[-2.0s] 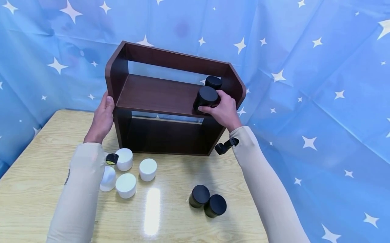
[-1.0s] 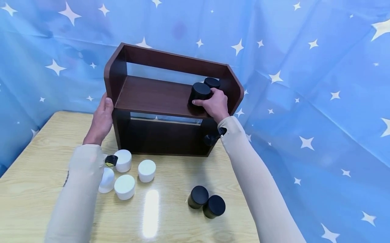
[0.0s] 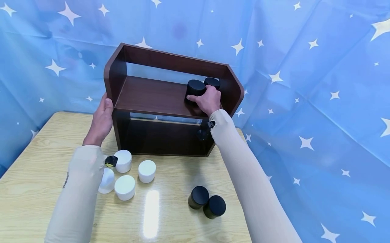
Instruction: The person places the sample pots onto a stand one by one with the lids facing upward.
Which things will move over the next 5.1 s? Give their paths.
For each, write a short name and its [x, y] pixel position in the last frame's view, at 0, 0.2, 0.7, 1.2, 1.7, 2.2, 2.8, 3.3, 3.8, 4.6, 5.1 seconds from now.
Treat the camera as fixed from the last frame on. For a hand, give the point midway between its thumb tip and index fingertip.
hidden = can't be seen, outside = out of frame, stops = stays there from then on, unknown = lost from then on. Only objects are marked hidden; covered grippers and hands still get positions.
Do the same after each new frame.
right hand: [201, 91] [201, 91] [201, 91] [201, 90] [201, 91] [203, 97] [203, 118] [207, 154] [212, 178] [214, 201] [214, 203]

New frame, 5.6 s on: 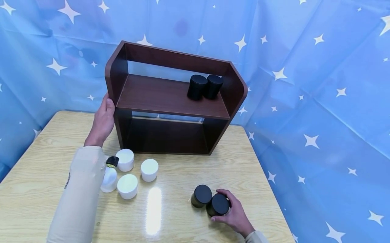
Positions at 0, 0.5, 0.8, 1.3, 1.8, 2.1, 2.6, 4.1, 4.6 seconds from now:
black cylindrical pot: [218, 205] [219, 205] [220, 204] [227, 196] [233, 187] [234, 182] [243, 169] [236, 148] [233, 141]
right hand: [218, 205] [218, 206] [219, 205] [227, 196] [234, 186] [235, 182] [244, 170] [238, 148] [235, 140]

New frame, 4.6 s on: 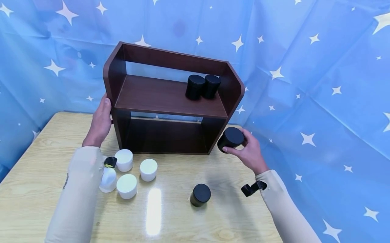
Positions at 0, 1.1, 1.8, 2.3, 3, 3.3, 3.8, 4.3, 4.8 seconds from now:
black cylindrical pot: [231, 140] [223, 116] [218, 106] [214, 101] [213, 97] stops
right hand: [232, 139] [224, 116] [219, 106] [217, 100] [217, 96] stops

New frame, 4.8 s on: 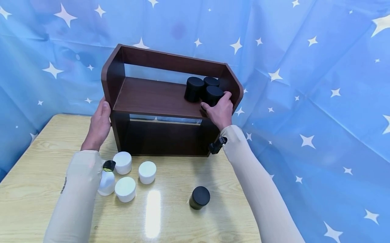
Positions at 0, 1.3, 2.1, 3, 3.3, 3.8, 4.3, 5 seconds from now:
black cylindrical pot: [200, 198] [200, 198] [200, 198] [200, 198] [200, 196] [200, 197] [199, 197] [201, 190]
right hand: [218, 97] [216, 136] [203, 180] [200, 197] [201, 199] [200, 199] [200, 200] [202, 192]

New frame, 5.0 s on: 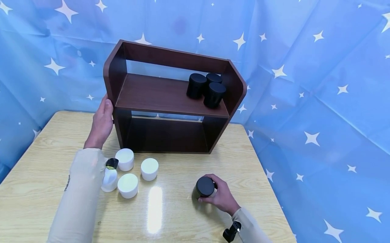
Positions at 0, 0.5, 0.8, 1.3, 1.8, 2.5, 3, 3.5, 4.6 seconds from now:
black cylindrical pot: [204, 188] [204, 183] [205, 177] [207, 170] [211, 156] [213, 136] [209, 118] [206, 107] [201, 99]
right hand: [204, 190] [205, 186] [205, 180] [207, 170] [211, 157] [214, 135] [209, 117] [206, 105] [206, 97]

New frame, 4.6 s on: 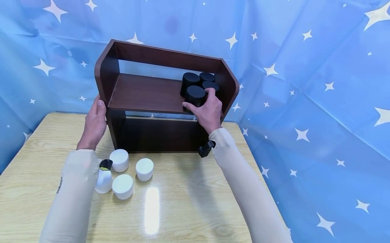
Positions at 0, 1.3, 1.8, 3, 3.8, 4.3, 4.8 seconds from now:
right hand: [199, 96] [199, 104] [204, 107] [185, 134] [167, 154] [154, 164] [149, 168]

